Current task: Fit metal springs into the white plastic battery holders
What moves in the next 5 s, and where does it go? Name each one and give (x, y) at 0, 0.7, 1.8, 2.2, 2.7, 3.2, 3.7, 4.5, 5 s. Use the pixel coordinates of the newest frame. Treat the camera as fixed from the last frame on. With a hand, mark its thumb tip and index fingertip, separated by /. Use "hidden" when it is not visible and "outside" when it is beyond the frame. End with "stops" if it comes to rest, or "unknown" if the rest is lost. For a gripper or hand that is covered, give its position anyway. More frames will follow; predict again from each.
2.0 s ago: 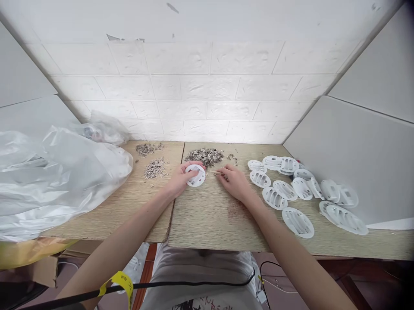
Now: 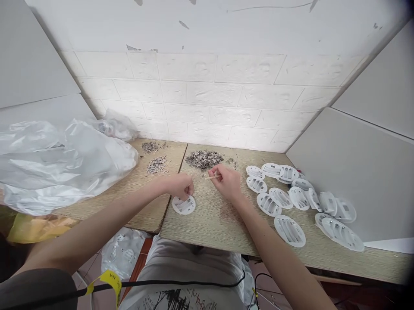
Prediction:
round white plastic battery holder: (184, 204) (205, 176) (203, 175) (200, 175) (200, 176) (200, 176) (205, 173) (226, 166) (206, 172)
left hand: (183, 197)/(185, 200) (203, 173)/(201, 170) (202, 166)/(200, 168) (202, 166)/(201, 170) (202, 166)/(200, 170) (202, 166)/(200, 170) (204, 165)/(203, 165) (205, 167)/(205, 168) (208, 173)/(209, 167)
right hand: (209, 170)/(212, 175) (212, 168)/(215, 179) (211, 173)/(213, 180) (209, 174)/(216, 184) (209, 175)/(215, 184) (209, 175)/(215, 185) (213, 170)/(212, 175) (235, 161)/(237, 171) (215, 172)/(219, 183)

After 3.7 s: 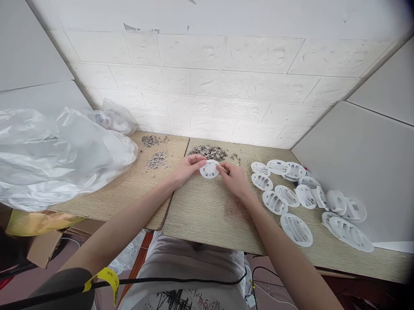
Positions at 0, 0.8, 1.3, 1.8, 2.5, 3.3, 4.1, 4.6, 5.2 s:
round white plastic battery holder: (210, 169) (232, 162) (210, 169) (196, 157) (205, 158) (208, 164) (210, 165) (205, 166) (200, 166)
round white plastic battery holder: (260, 168) (260, 168) (260, 168) (258, 167) (255, 167) (214, 165) (214, 164) (206, 163) (200, 163)
round white plastic battery holder: (262, 181) (262, 181) (262, 181) (262, 181) (262, 181) (262, 181) (262, 181) (262, 181) (253, 174)
left hand: (209, 161)/(207, 161) (210, 163)/(209, 164) (212, 169)/(214, 163) (197, 159)/(197, 151) (203, 164)/(208, 154) (214, 170)/(214, 153) (215, 170)/(215, 153) (209, 163)/(208, 156) (201, 164)/(201, 157)
right hand: (218, 167)/(216, 171) (241, 157)/(244, 168) (220, 168)/(224, 180) (233, 162)/(230, 164) (248, 166)/(254, 157) (217, 162)/(212, 167) (218, 164)/(215, 163) (211, 169)/(207, 162) (246, 179)/(251, 166)

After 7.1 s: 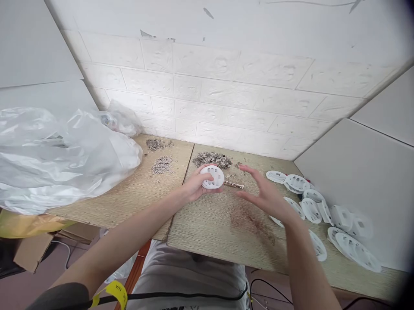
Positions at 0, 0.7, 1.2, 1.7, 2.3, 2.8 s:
round white plastic battery holder: (277, 220) (261, 195) (221, 180) (225, 183) (226, 183) (226, 188)
left hand: (216, 180)/(216, 166) (215, 179)/(214, 166) (218, 172)/(222, 167) (218, 167)/(226, 166) (217, 168)/(231, 179) (221, 176)/(230, 172)
right hand: (237, 192)/(238, 169) (255, 203)/(252, 181) (217, 187)/(220, 166) (219, 194)/(224, 172) (220, 194)/(225, 166) (215, 197)/(220, 172)

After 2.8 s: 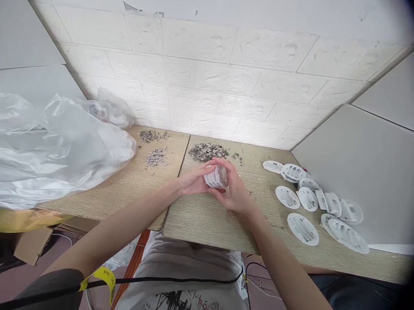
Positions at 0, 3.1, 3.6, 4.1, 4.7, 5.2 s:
round white plastic battery holder: (303, 229) (303, 229) (237, 195) (207, 168) (203, 166) (204, 171)
round white plastic battery holder: (288, 197) (288, 197) (288, 197) (286, 197) (268, 193) (247, 175)
round white plastic battery holder: (308, 199) (308, 199) (308, 199) (295, 194) (280, 189) (253, 170)
left hand: (216, 166)/(225, 162) (218, 168)/(222, 175) (227, 177)/(232, 180) (215, 167)/(214, 158) (210, 165)/(212, 158) (207, 161)/(215, 163)
right hand: (210, 187)/(214, 161) (299, 255)/(298, 241) (236, 205)/(233, 203) (277, 192)/(291, 186) (267, 195)/(268, 195) (249, 181)/(247, 179)

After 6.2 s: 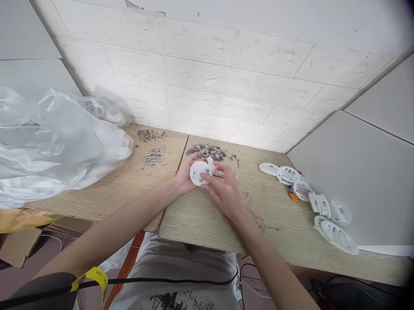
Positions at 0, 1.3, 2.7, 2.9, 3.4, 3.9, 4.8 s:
round white plastic battery holder: (211, 164) (221, 168) (205, 169) (206, 170) (209, 172) hidden hidden
round white plastic battery holder: (270, 169) (270, 169) (268, 168) (270, 168) (228, 167) (212, 172) (210, 175)
left hand: (198, 153)/(208, 160) (213, 163)/(213, 159) (209, 162)/(210, 158) (210, 161)/(212, 159) (207, 154)/(219, 161) (209, 157)/(220, 164) (207, 154)/(217, 166)
right hand: (204, 185)/(201, 176) (225, 178)/(219, 171) (261, 169)/(268, 159) (262, 171)/(270, 163) (229, 182)/(227, 163) (210, 184)/(211, 175) (218, 187)/(213, 184)

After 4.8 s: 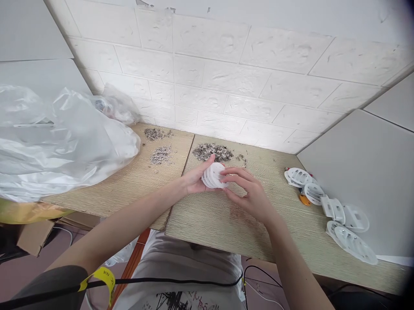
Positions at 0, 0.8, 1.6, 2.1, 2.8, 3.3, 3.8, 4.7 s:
round white plastic battery holder: (298, 176) (298, 176) (292, 176) (290, 175) (278, 174) (248, 189) stops
round white plastic battery holder: (292, 181) (292, 181) (289, 181) (289, 181) (274, 176) (246, 173) stops
left hand: (214, 154)/(225, 166) (219, 166)/(226, 167) (215, 157)/(219, 159) stops
right hand: (226, 187)/(220, 184) (226, 191)/(218, 186) (266, 159)/(274, 151) (279, 175)/(288, 167) (267, 179)/(271, 165) (243, 200)/(238, 173) (239, 198)/(242, 183) (241, 195)/(247, 192)

